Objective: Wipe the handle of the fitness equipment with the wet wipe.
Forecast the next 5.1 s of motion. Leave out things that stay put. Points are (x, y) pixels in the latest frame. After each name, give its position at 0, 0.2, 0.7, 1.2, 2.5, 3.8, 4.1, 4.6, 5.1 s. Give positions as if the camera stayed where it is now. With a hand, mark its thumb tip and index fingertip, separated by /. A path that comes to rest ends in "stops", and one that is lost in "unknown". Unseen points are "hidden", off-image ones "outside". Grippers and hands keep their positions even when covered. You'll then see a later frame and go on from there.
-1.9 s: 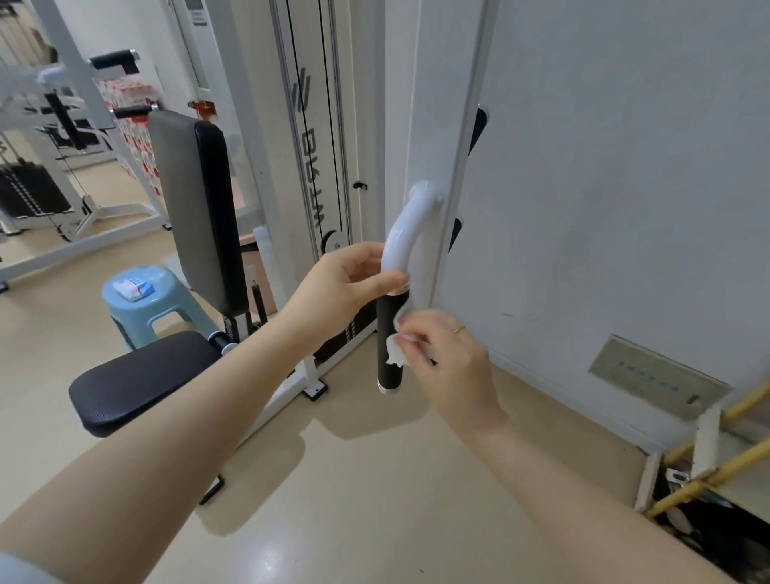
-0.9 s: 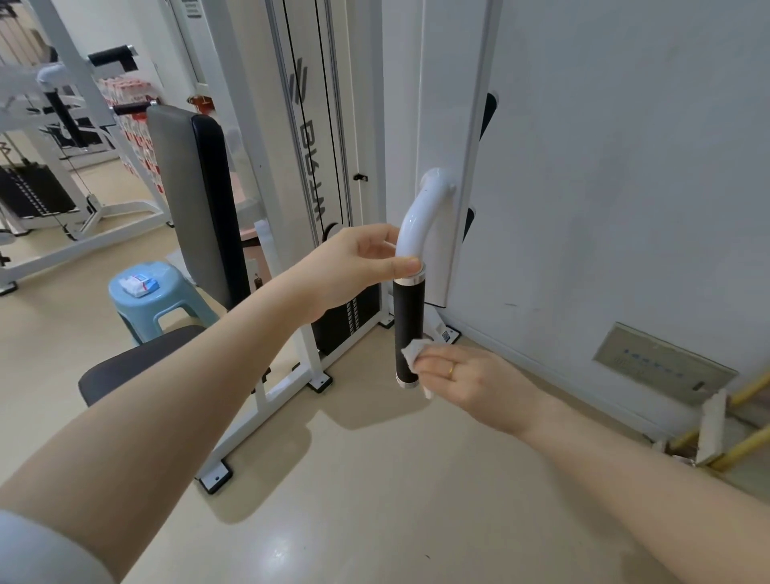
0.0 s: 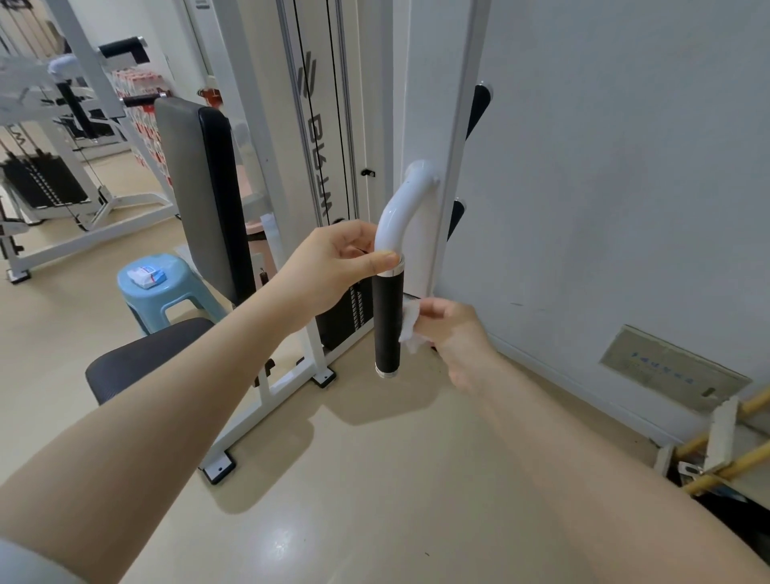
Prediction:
white wet wipe: (410, 325) (416, 299) (421, 330) (414, 315) (415, 281) (406, 283) (422, 218) (416, 198) (411, 209)
left hand: (401, 253)/(400, 243) (406, 255)/(403, 247) (417, 259)/(415, 248) (403, 254)/(404, 245) (404, 255)/(406, 244) (422, 165)/(414, 164) (411, 190)/(408, 164) (423, 178)/(406, 163) (417, 166)/(406, 158)
right hand: (397, 322)/(395, 311) (408, 285)/(396, 282) (414, 318)/(407, 329) (413, 310)/(409, 304) (407, 286)/(396, 270) (390, 277)/(397, 275) (432, 220)/(419, 217) (423, 203)/(405, 204) (412, 240)/(390, 232)

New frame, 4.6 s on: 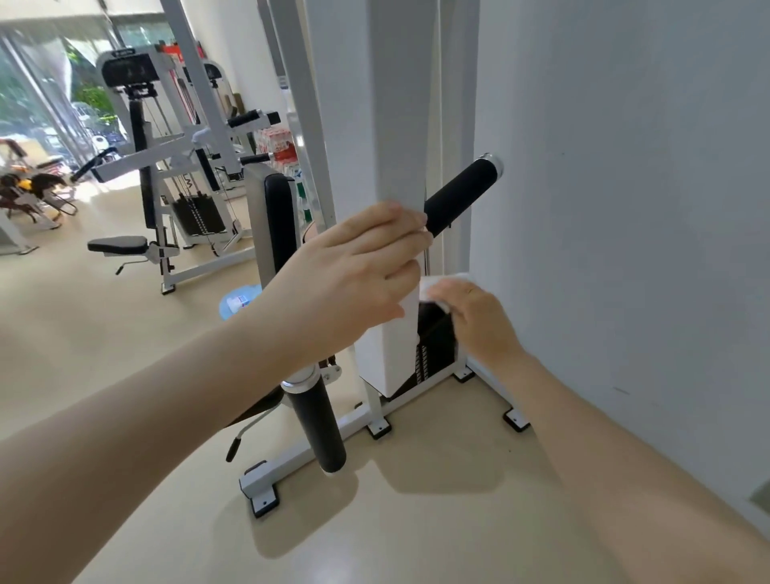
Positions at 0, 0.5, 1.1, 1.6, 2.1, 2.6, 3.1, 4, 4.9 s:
white wet wipe: (438, 287) (428, 302) (414, 328) (438, 310) (416, 317) (427, 276) (424, 284) (428, 308) (448, 166)
left hand: (401, 294)/(393, 266) (397, 276)/(393, 262) (375, 268)/(377, 249) (380, 266)/(382, 257) (378, 260)/(381, 256) (381, 259)/(383, 256) (383, 262)/(384, 264) (385, 264)/(388, 264) (375, 249)/(379, 253)
right hand: (445, 295)/(426, 292) (423, 340)/(401, 325) (415, 323)/(406, 316) (439, 304)/(434, 291) (418, 318)/(403, 311) (429, 284)/(406, 294) (415, 317)/(400, 299) (437, 307)/(429, 297) (447, 181)/(447, 163)

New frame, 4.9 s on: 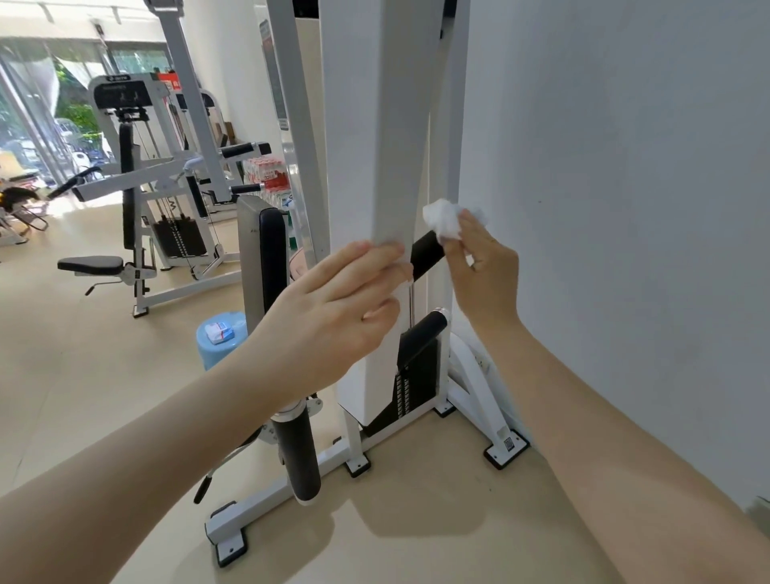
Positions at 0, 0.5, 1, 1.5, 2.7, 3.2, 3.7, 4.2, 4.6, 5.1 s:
white wet wipe: (445, 219) (434, 252) (465, 262) (455, 266) (440, 247) (435, 277) (411, 290) (441, 275) (465, 238) (462, 241)
left hand: (380, 296)/(383, 299) (387, 295)/(391, 272) (393, 308)/(399, 277) (386, 302)/(391, 275) (386, 302)/(393, 279) (386, 303)/(390, 282) (384, 303)/(389, 282) (391, 300)/(388, 274) (408, 313)/(382, 269) (404, 312)/(375, 284)
right hand: (444, 233)/(444, 216) (430, 271)/(435, 235) (460, 257)/(463, 253) (452, 269)/(447, 257) (433, 268)/(429, 245) (430, 271)/(422, 248) (398, 292)/(387, 277) (431, 281)/(426, 265) (467, 233)/(456, 221) (465, 245)/(460, 244)

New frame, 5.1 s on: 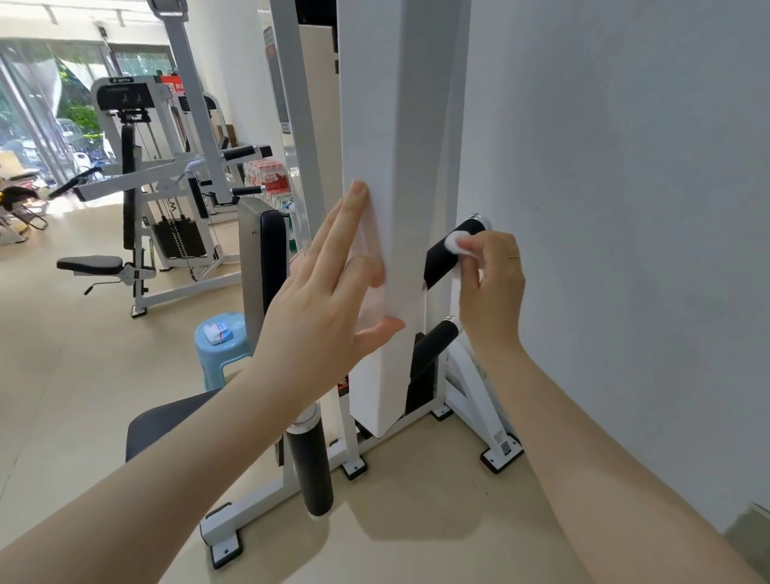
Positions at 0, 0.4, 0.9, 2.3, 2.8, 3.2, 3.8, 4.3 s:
white wet wipe: (460, 244) (437, 272) (496, 234) outside (335, 557) (320, 541) outside outside
left hand: (402, 312)/(374, 285) (400, 313)/(373, 286) (407, 317)/(378, 288) (383, 511)/(404, 489) (339, 457)/(359, 441) (355, 449)/(362, 471) (355, 462)/(383, 464) (93, 551)/(98, 548)
right hand: (462, 249)/(457, 248) (434, 282)/(427, 277) (500, 239)/(488, 243) outside (362, 547)/(349, 528) (366, 523)/(388, 524) outside (125, 523)/(105, 528)

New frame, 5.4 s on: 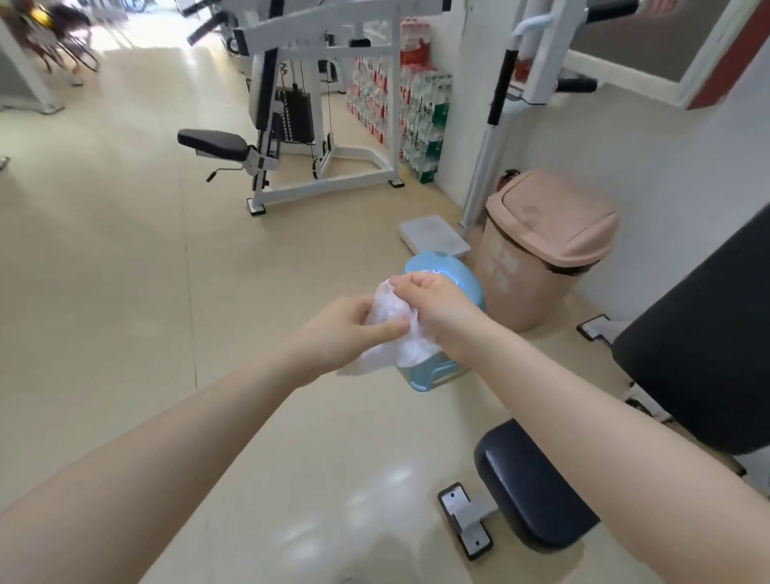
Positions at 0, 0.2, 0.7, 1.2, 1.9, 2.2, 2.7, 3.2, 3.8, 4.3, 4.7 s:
white wet wipe: (392, 330) (317, 269) (181, 143) (193, 76) (204, 33) (228, 4) (237, 30) (237, 25) (237, 21) (223, 21) (214, 34)
left hand: (408, 313)/(411, 325) (312, 259)/(303, 273) (189, 148)/(189, 140) (182, 60)/(191, 65) (198, 24)/(203, 21) (214, 15)/(222, 12) (234, 21)/(242, 21) (231, 19)/(241, 18) (220, 19)/(225, 25) (220, 29)/(233, 31) (226, 16)/(230, 20)
right hand: (391, 279)/(389, 296) (329, 227)/(330, 243) (182, 137)/(174, 138) (196, 70)/(199, 74) (209, 21)/(207, 24) (228, 3)/outside (236, 25)/(239, 28) (234, 26)/(241, 23) (234, 23)/(241, 17) (224, 26)/(219, 26) (212, 40)/(209, 36)

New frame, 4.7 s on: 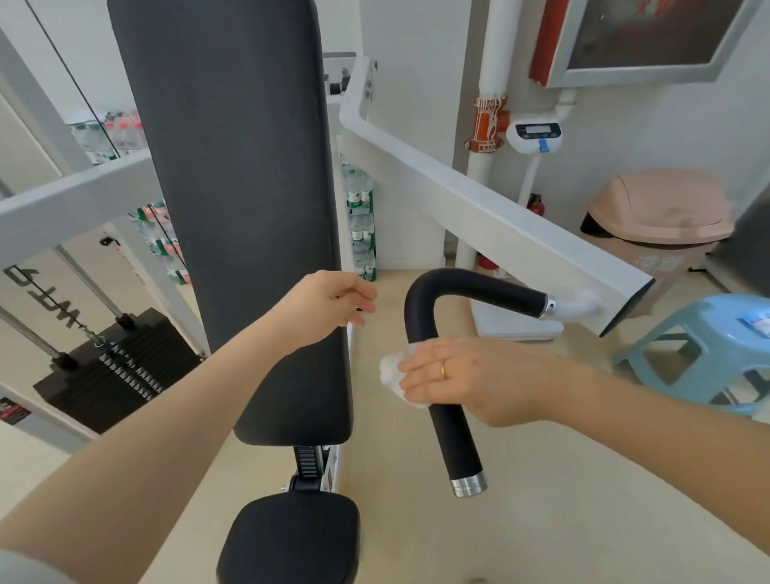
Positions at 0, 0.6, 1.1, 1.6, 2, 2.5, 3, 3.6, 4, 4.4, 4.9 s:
white wet wipe: (398, 374) (413, 392) (444, 418) (406, 337) (422, 275) (423, 277) (422, 409) (493, 313) (457, 360) (468, 402) (442, 451)
left hand: (355, 294)/(377, 295) (419, 322)/(426, 270) (418, 318)/(423, 267) (402, 289)/(422, 282) (378, 283)/(394, 276) (391, 296)/(406, 286) (377, 313)/(390, 306) (407, 327)/(413, 319) (425, 354)/(413, 310) (424, 354)/(405, 312) (404, 364)/(399, 349)
right hand: (448, 391)/(410, 393) (446, 360)/(423, 375) (466, 412)/(470, 422) (428, 356)/(416, 356) (448, 273)/(434, 265) (439, 289)/(420, 284) (436, 434)/(430, 436) (520, 304)/(506, 309) (449, 361)/(443, 370) (468, 417)/(479, 433) (470, 456)/(442, 448)

